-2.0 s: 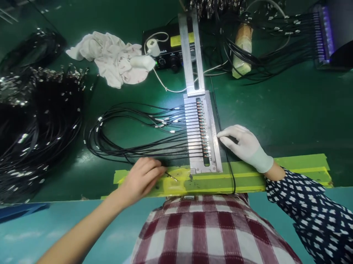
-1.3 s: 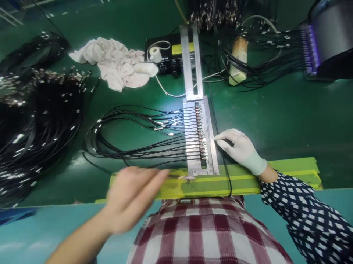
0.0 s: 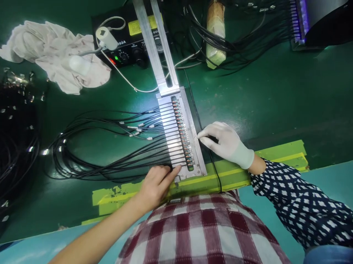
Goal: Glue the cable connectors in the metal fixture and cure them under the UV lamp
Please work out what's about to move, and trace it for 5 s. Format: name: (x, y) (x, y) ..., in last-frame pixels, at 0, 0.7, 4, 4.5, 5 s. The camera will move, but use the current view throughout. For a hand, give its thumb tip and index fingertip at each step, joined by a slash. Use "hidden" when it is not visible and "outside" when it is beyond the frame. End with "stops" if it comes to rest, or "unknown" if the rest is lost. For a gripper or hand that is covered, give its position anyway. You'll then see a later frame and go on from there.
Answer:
yellowish tape-wrapped syringe sleeve: (216, 34) (216, 34) hidden hidden (198, 167)
left hand: (167, 177)/(180, 167) (178, 172)/(191, 164) (171, 170)/(178, 168) (166, 170)/(174, 167) (169, 190)/(162, 164)
right hand: (202, 138)/(198, 139) (205, 106)/(200, 105) unknown

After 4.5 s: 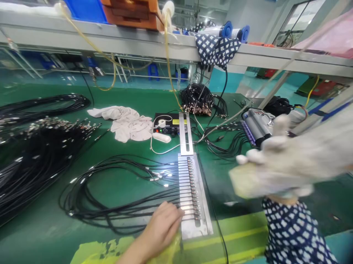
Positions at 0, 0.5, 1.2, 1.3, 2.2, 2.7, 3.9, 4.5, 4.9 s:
glue syringe with white label and green cap: hidden (263, 190) (276, 165) (276, 165) (218, 155) (219, 163) stops
yellowish tape-wrapped syringe sleeve: hidden (208, 209) (204, 118) (205, 119) (202, 129) stops
left hand: (178, 217)/(185, 215) (185, 232)/(186, 201) (210, 132)/(201, 119) (212, 129)/(204, 118) (181, 158)/(179, 157) (183, 161)/(179, 157) stops

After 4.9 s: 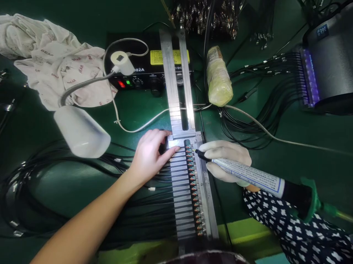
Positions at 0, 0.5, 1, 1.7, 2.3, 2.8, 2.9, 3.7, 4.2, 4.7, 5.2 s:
glue syringe with white label and green cap: (255, 178) (254, 176) (254, 175) (255, 178) (262, 184) (256, 181) (257, 181) (257, 179) (274, 193) (258, 188) (261, 190)
right hand: (206, 160)/(206, 158) (206, 160)/(205, 157) (206, 160)/(205, 155) (207, 163)/(205, 158) (208, 166)/(208, 162) (206, 164)/(205, 162) (207, 164)/(206, 162) (207, 165)/(206, 160) (213, 170)/(213, 165) (207, 170)/(206, 166) (208, 172)/(207, 169)

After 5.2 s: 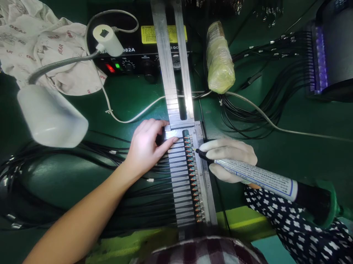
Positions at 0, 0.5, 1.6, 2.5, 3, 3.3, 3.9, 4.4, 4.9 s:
glue syringe with white label and green cap: (265, 180) (263, 176) (266, 188) (264, 184) (282, 205) (266, 198) (268, 200) (265, 195) (266, 196)
right hand: (207, 163)/(207, 159) (207, 159)/(206, 156) (208, 167)/(208, 165) (209, 166)/(208, 162) (213, 174)/(214, 173) (209, 172)/(209, 171) (209, 174)/(210, 173) (208, 171)/(207, 169) (209, 172)/(209, 168)

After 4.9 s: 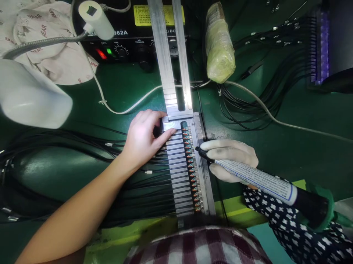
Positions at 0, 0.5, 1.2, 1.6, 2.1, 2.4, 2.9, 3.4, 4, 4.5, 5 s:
glue syringe with white label and green cap: (265, 183) (266, 191) (269, 192) (268, 189) (279, 203) (269, 198) (272, 198) (272, 199) (278, 205) (271, 204) (273, 207)
right hand: (208, 162)/(208, 157) (208, 168)/(209, 165) (209, 170)/(209, 167) (209, 167)/(208, 165) (213, 174)/(214, 172) (210, 173)/(210, 170) (211, 174)/(212, 173) (211, 174)/(211, 173) (214, 177)/(215, 175) (211, 178)/(211, 177) (211, 182)/(211, 179)

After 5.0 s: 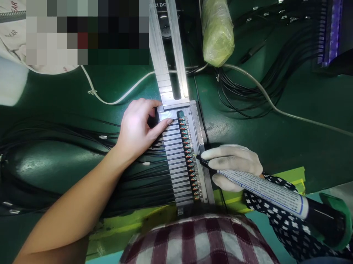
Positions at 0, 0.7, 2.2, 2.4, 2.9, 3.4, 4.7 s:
glue syringe with white label and green cap: (273, 193) (271, 189) (274, 196) (272, 195) (282, 207) (274, 208) (276, 207)
right hand: (209, 171)/(209, 168) (211, 168)/(210, 165) (211, 174)/(211, 172) (212, 174)/(210, 171) (215, 175)/(215, 175) (211, 181)/(212, 179) (214, 179)/(213, 180)

